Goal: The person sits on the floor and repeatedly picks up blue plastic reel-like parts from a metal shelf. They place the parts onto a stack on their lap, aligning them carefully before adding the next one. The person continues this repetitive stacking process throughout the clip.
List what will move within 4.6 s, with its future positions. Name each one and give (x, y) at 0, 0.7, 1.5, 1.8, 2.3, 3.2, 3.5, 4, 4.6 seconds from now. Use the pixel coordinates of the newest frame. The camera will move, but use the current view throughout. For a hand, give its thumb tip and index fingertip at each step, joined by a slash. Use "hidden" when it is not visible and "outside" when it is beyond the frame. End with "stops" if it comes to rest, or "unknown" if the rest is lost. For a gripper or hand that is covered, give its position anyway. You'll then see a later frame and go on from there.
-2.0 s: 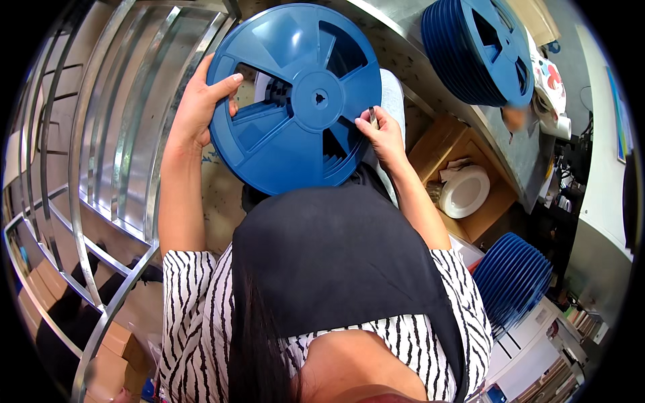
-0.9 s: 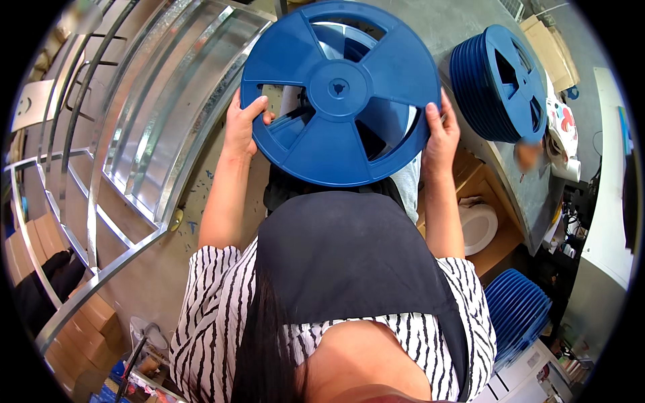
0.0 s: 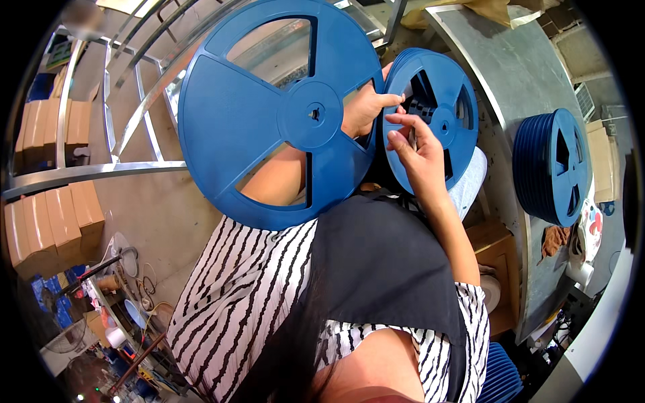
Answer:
small metal trimming knife: hidden (376, 87) (374, 123) (342, 158) (336, 155) (457, 172) (441, 164) (487, 155) (505, 159)
blue plastic reel disc: (302, 114) (298, 125) (301, 116) (306, 110) (302, 106) (250, 131) (251, 130) (254, 126) (262, 114)
stack of blue plastic reel discs: (438, 123) (444, 128) (443, 127) (440, 127) (437, 126) (403, 125) (399, 127) (408, 126) (413, 153)
left hand: (402, 101)/(399, 66) (393, 115)/(399, 78) (404, 105)/(409, 76) (409, 97)/(408, 65) (406, 94)/(405, 66) (339, 104)/(341, 81) (337, 108)/(337, 85) (341, 106)/(341, 83) (355, 96)/(354, 72)
right hand: (389, 133)/(388, 120) (361, 91)/(369, 84) (348, 121)/(356, 113) (324, 165)/(333, 156) (320, 163)/(329, 150) (445, 164)/(447, 164) (433, 163)/(442, 163) (474, 146)/(481, 144) (494, 148)/(501, 136)

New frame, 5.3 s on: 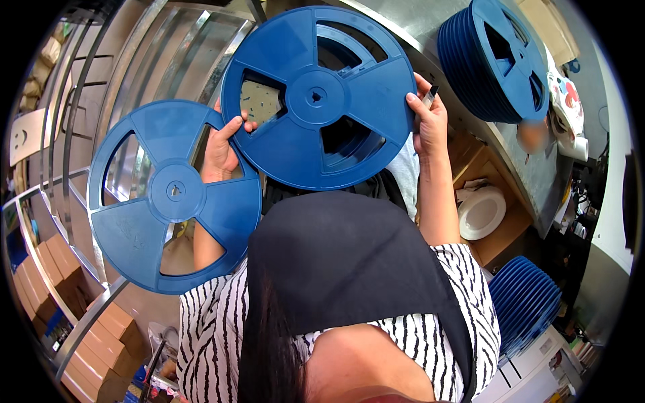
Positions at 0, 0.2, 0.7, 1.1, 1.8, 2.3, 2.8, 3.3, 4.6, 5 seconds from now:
small metal trimming knife: (429, 98) (418, 98) (355, 62) (356, 62) (359, 56) hidden hidden hidden hidden (324, 132)
blue plastic reel disc: (176, 192) (175, 191) (173, 185) (173, 181) (168, 179) (156, 160) (166, 159) (198, 195) (197, 157) (197, 142)
stack of blue plastic reel discs: (322, 106) (315, 106) (323, 108) (322, 108) (323, 108) (333, 111) (358, 115) (343, 101) (346, 83) (380, 66)
blue plastic reel disc: hidden hidden hidden hidden hidden (338, 113) (362, 115) (346, 96) (346, 78) (233, 92)
left hand: (242, 119)/(230, 93) (242, 119)/(229, 92) (252, 110)/(240, 81) (252, 110)/(241, 82) (248, 108)/(240, 78) (249, 93)/(247, 61) (253, 86)/(261, 64) (278, 137)/(257, 108) (278, 99)/(278, 94) (277, 86)/(285, 77)
right hand: (407, 94)/(412, 74) (399, 96)/(404, 80) (338, 65)/(338, 66) (342, 67)/(340, 68) (351, 59)/(349, 62) (397, 29)/(380, 35) (414, 89)/(418, 72) (401, 110)/(412, 94) (413, 99)/(433, 87) (272, 215)/(262, 42)

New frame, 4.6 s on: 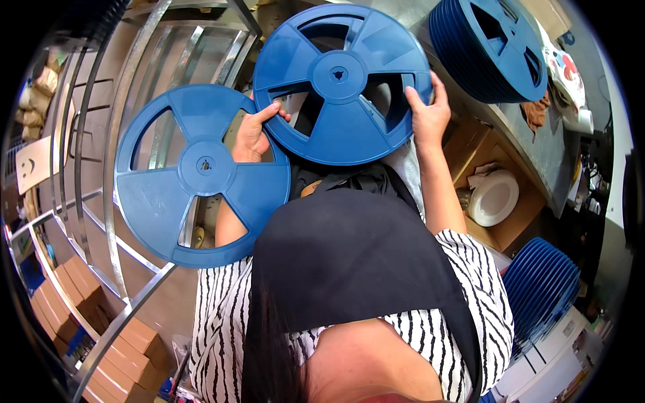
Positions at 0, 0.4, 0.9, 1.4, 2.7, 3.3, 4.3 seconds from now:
small metal trimming knife: hidden (305, 131) (255, 199) hidden (266, 191) (261, 200) (235, 79)
blue plastic reel disc: (205, 169) (203, 155) hidden hidden hidden hidden hidden
stack of blue plastic reel discs: (340, 81) (370, 59) (338, 73) (339, 70) (338, 71) (338, 71) (354, 77)
blue plastic reel disc: (339, 76) (217, 107) (223, 157) (233, 151) (232, 157) (222, 164) (216, 177)
left hand: (276, 104)/(276, 100) (272, 92)/(279, 82) (295, 92)/(273, 63) (301, 91)/(274, 62) (299, 89)/(272, 60) (298, 97)/(274, 64) (298, 120)/(297, 104)
right hand: (408, 88)/(427, 72) (267, 215)/(238, 57) (275, 191)/(253, 187) (267, 205)/(255, 198) (261, 204)/(264, 195) (258, 210)/(259, 199) (231, 105)/(232, 80)

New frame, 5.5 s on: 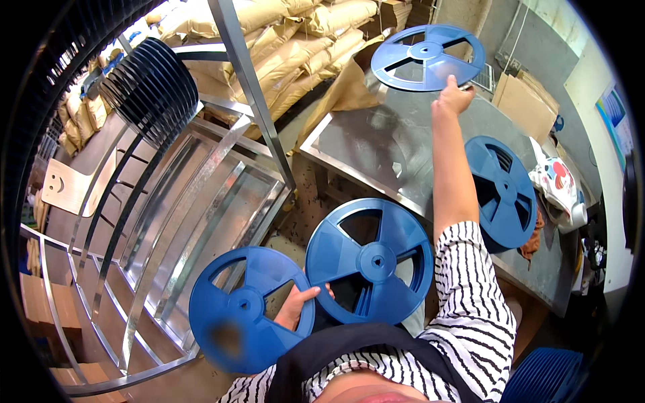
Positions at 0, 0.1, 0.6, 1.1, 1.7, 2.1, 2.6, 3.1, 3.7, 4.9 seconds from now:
small metal trimming knife: (466, 88) (464, 104) (439, 209) (412, 256) (406, 258) (432, 252) (473, 240) (413, 293) (306, 353) (324, 351)
blue plastic reel disc: (247, 307) (247, 302) (235, 305) (235, 333) (233, 333) (232, 335) (232, 304) hidden hidden hidden
stack of blue plastic reel discs: (373, 262) (378, 261) (369, 260) (361, 276) (360, 276) (359, 274) (357, 283) (367, 252) (369, 258) (368, 260)
blue plastic reel disc: (427, 54) (412, 54) hidden hidden hidden hidden hidden hidden hidden hidden
blue plastic reel disc: (377, 262) (381, 262) (372, 258) (365, 274) (364, 275) (363, 272) (384, 243) (255, 288) (272, 296) (272, 300)
left hand: (320, 290)/(318, 267) (321, 288)/(320, 265) (315, 284)/(312, 264) (308, 298)/(297, 274) (308, 299)/(298, 276) (305, 295)/(294, 274) (321, 265)/(300, 239) (321, 257)/(321, 254) (328, 254)/(332, 260) (329, 259)/(331, 260)
right hand: (446, 74)/(459, 77) (418, 65)/(429, 69) (429, 203)/(424, 196) (400, 260)/(402, 257) (397, 263)/(399, 262) (420, 258)/(424, 252) (457, 240)/(462, 218) (360, 337)/(335, 299) (323, 350)/(317, 350) (315, 360)/(316, 350)

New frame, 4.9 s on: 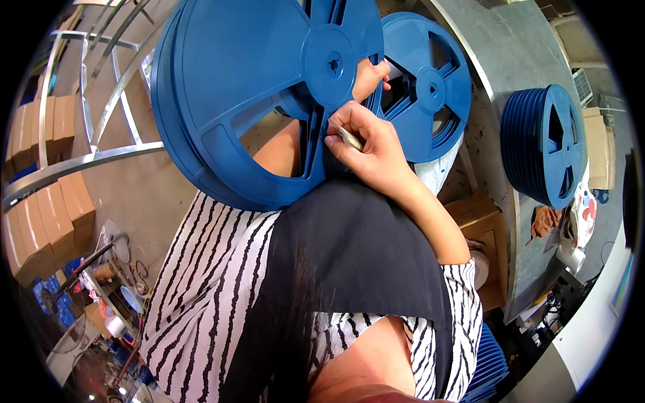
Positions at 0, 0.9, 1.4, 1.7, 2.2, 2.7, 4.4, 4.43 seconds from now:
small metal trimming knife: (347, 136) (341, 133) (337, 132) (337, 133) (314, 129) (454, 121) (491, 145) (486, 141)
stack of blue plastic reel discs: (428, 89) (430, 91) (430, 90) (429, 90) (423, 89) (415, 94) (413, 74) (411, 69)
blue plastic reel disc: (302, 76) (301, 75) (298, 76) (296, 76) (276, 66) (265, 73) (272, 53) (271, 55)
left hand: (390, 62)/(390, 66) (391, 61)/(390, 64) (389, 62)/(388, 67) (388, 62)/(387, 66) (377, 65)/(375, 67) (358, 76)/(360, 71) (370, 69)/(378, 46) (366, 69)/(369, 41)
right hand: (330, 142)/(338, 130) (320, 139)/(333, 133) (320, 139)/(332, 136) (319, 140)/(332, 138) (310, 135)/(317, 125) (446, 115)/(449, 119) (464, 134)/(481, 77) (472, 137)/(476, 77)

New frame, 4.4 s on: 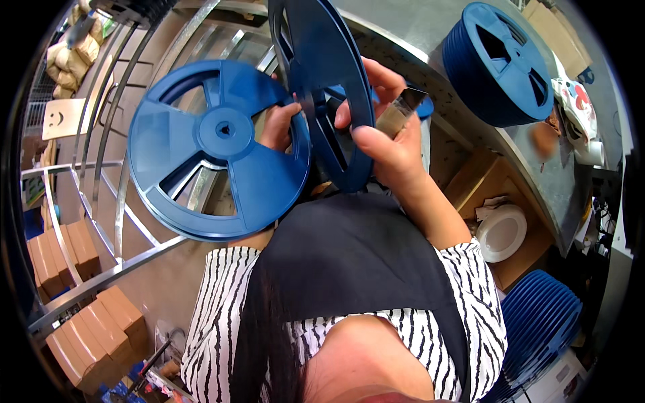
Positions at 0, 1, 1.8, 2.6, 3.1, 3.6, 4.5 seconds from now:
small metal trimming knife: (399, 113) hidden hidden hidden hidden (388, 25) (341, 156)
stack of blue plastic reel discs: (324, 89) (308, 129) (278, 163) (280, 139) (295, 132) (310, 125) (277, 102)
blue plastic reel disc: (223, 136) (206, 187) (190, 199) (211, 200) (216, 193) (215, 187) hidden
blue plastic reel disc: hidden hidden (362, 127) (379, 49) outside hidden hidden
left hand: (301, 107)/(294, 80) (263, 164)/(253, 142) (258, 180)/(248, 172) (263, 164)/(252, 149) (271, 164)/(256, 149) (273, 152)/(259, 138) (341, 84)/(340, 77)
right hand: (377, 120)/(359, 63) (340, 124)/(343, 122) (377, 166)/(374, 142) (442, 49)/(444, 61) outside (383, 21)/(374, 21) (357, 158)/(334, 103)

